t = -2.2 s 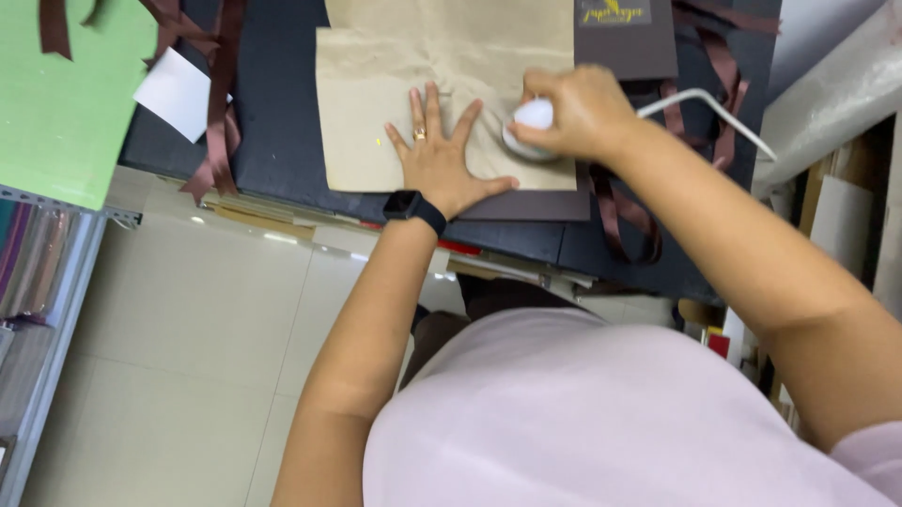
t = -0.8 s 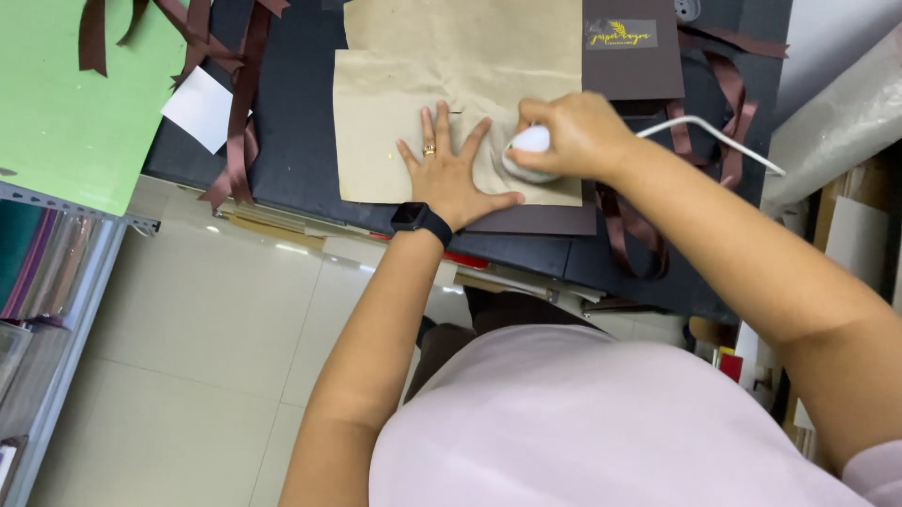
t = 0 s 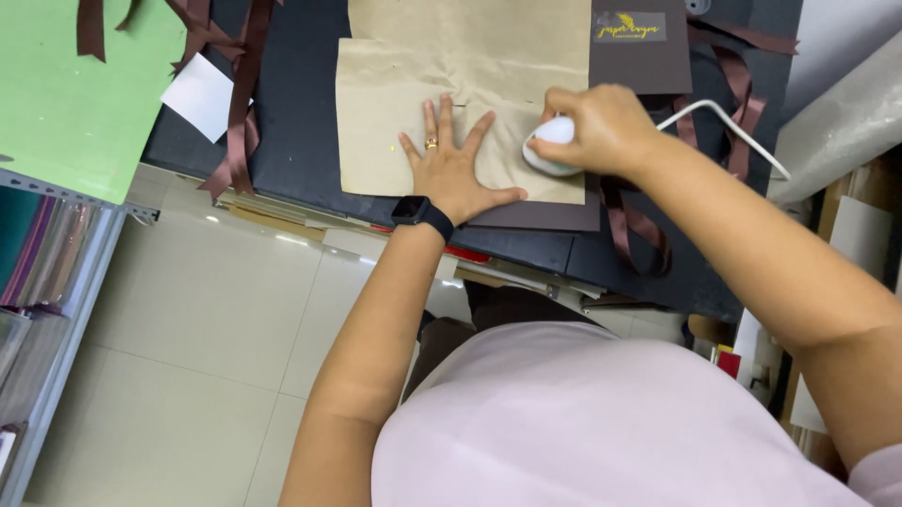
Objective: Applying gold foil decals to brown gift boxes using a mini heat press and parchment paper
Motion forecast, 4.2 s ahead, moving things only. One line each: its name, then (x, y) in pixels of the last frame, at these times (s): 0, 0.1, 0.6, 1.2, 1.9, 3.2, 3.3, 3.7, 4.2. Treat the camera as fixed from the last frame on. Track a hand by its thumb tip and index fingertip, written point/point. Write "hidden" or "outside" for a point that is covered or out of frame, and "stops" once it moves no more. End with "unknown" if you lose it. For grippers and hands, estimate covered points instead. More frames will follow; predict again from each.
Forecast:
white and teal mini heat press: (554, 145) (555, 125) (522, 135) (523, 137) (544, 139) (531, 148) (536, 135) (518, 140) (549, 135)
right hand: (531, 145)/(549, 128) (534, 122)/(555, 105) (498, 133)/(518, 115) (506, 139)/(518, 120) (522, 138)/(539, 120) (512, 154)/(527, 133) (515, 136)/(533, 116) (498, 140)/(513, 123) (523, 135)/(543, 120)

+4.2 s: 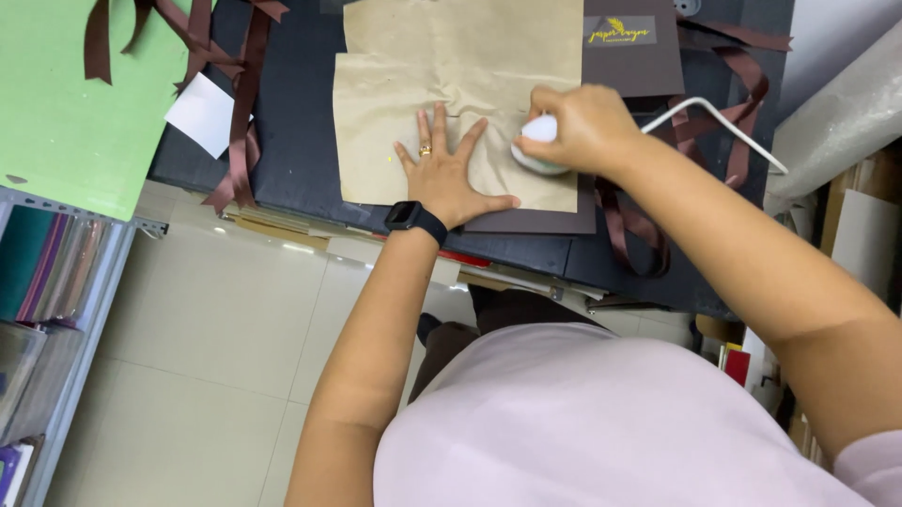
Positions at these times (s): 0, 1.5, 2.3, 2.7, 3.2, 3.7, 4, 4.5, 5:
white and teal mini heat press: (541, 142) (510, 148) outside (667, 5) outside outside stops
tan parchment sheet: (459, 93) (459, 93) (463, 103) (472, 95) outside outside outside outside outside
left hand: (519, 206)/(484, 119) (525, 205)/(488, 116) (440, 211)/(431, 215) (463, 172)/(448, 164) outside outside outside (399, 28)/outside (404, 21)/(412, 14)
right hand: (515, 144)/(534, 128) (500, 148)/(516, 121) outside outside outside (655, 79)/(677, 44) (573, 61)/(576, 47) (502, 36)/(500, 28) (482, 14)/(481, 5)

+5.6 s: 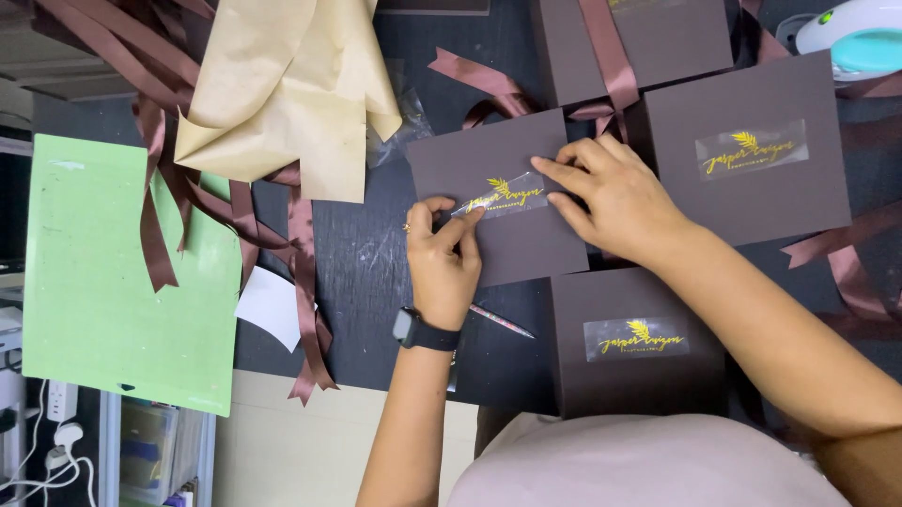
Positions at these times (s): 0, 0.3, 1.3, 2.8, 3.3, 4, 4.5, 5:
white and teal mini heat press: (863, 39) (863, 39) (863, 39) (863, 39) (863, 39) (854, 49) (883, 49) outside
tan parchment sheet: (289, 99) (289, 99) (289, 99) (289, 99) (289, 99) (291, 65) (265, 75) (302, 62)
clear plastic decal film: (499, 197) (495, 201) (490, 213) (419, 198) (424, 97) (438, 98) stops
left hand: (464, 221)/(479, 212) (462, 221)/(476, 213) (461, 226)/(474, 223) (407, 204)/(402, 201) (412, 116)/(384, 78) (252, 129)/(261, 145) (195, 117)/(203, 152) (243, 141)/(149, 70)
right hand: (551, 192)/(541, 167) (547, 198)/(534, 182) (543, 207)/(536, 207) (566, 229)/(562, 215) (570, 236)/(591, 159) (821, 56)/(862, 5) (771, 38)/outside (455, 150)/(447, 117)

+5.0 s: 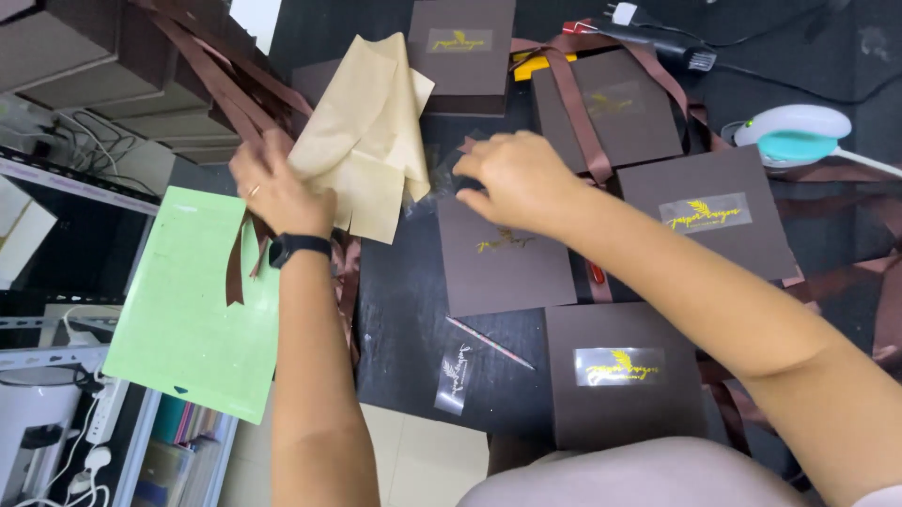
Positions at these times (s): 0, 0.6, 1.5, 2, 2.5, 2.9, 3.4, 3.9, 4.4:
white and teal mini heat press: (796, 137) (796, 137) (790, 124) (522, 268) (530, 242) (507, 248) (469, 229) (486, 254) (515, 229)
tan parchment sheet: (366, 138) (400, 76) (519, 231) (504, 228) (484, 228) (488, 212) (481, 218) (483, 223) (473, 237)
left hand: (316, 189)/(268, 137) (372, 146)/(398, 125) (523, 274)/(500, 226) (467, 222)/(439, 194) (450, 199)/(439, 210) (448, 177)/(437, 188) (426, 230)/(423, 220) (460, 286)/(419, 263) (460, 284)/(420, 264)
right hand: (468, 194)/(464, 172) (652, 172)/(658, 149) (757, 113)/(796, 92) (509, 263)/(518, 245) (523, 238)/(531, 220) (504, 245)/(506, 230) (465, 234)/(470, 217) (479, 252)/(485, 233) (498, 227)/(507, 209)

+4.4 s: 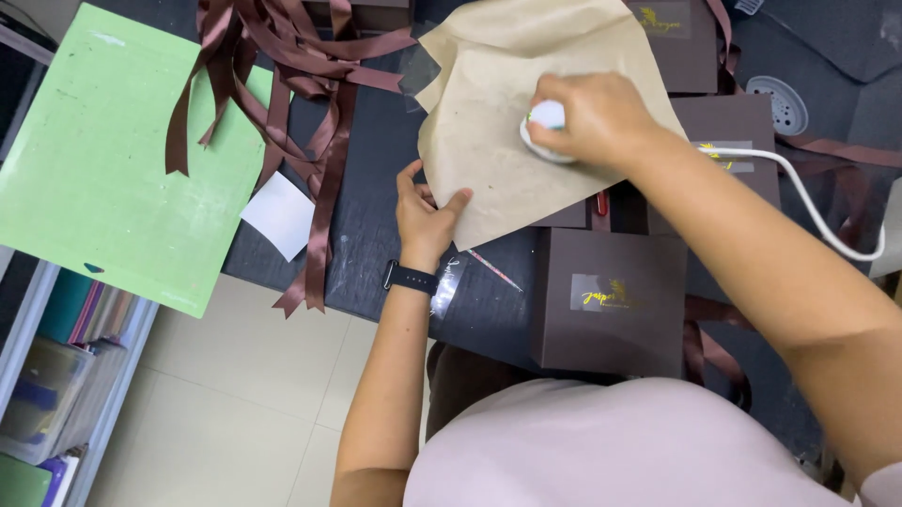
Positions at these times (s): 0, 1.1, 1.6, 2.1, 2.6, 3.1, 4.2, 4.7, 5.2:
white and teal mini heat press: (550, 130) (558, 150) (511, 162) (823, 82) (801, 102) stops
tan parchment sheet: (528, 113) (533, 104) (536, 102) (530, 103) (533, 109) (539, 95) (557, 176) (517, 170) (517, 170)
brown gift box with gold logo: (499, 193) (499, 193) (499, 193) (499, 193) (519, 212) (507, 197) (302, 184) (253, 224) (228, 217)
plain brown gift box: (366, 11) (366, 11) (366, 11) (366, 11) (366, 11) (366, 11) (366, 11) outside outside
left hand: (466, 189)/(419, 162) (460, 190)/(440, 193) (463, 187)/(438, 208) (457, 228)/(467, 185) (465, 222)/(454, 183) (485, 186)/(453, 155) (214, 249)/(179, 220) (185, 267)/(201, 228) (190, 260)/(183, 229)
right hand: (524, 128)/(536, 110) (536, 141)/(548, 119) (500, 165)/(508, 139) (816, 65)/(828, 50) (736, 96)/(750, 99) (581, 187)/(589, 205) (664, 176)/(633, 146) (377, 1)/(397, 8) outside

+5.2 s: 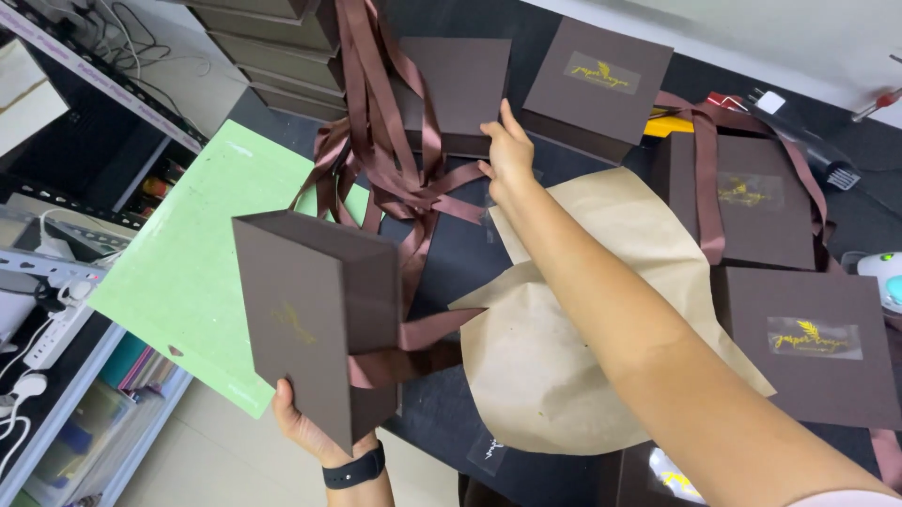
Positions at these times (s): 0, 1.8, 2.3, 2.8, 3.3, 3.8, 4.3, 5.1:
tan parchment sheet: (599, 317) (599, 317) (599, 317) (599, 317) (599, 317) (601, 311) (646, 328) (619, 326)
brown gift box with gold logo: (313, 324) (462, 53) (465, 70) stops
plain brown gift box: (451, 93) hidden (634, 178) (273, 211) (338, 190) stops
left hand: (280, 382)/(277, 344) (432, 57)/(423, 88) (447, 234)/(484, 186) (262, 274)/(263, 286) (332, 217)/(312, 221) (679, 399)/(647, 330) (732, 424)/(713, 370) (675, 374)/(665, 373)

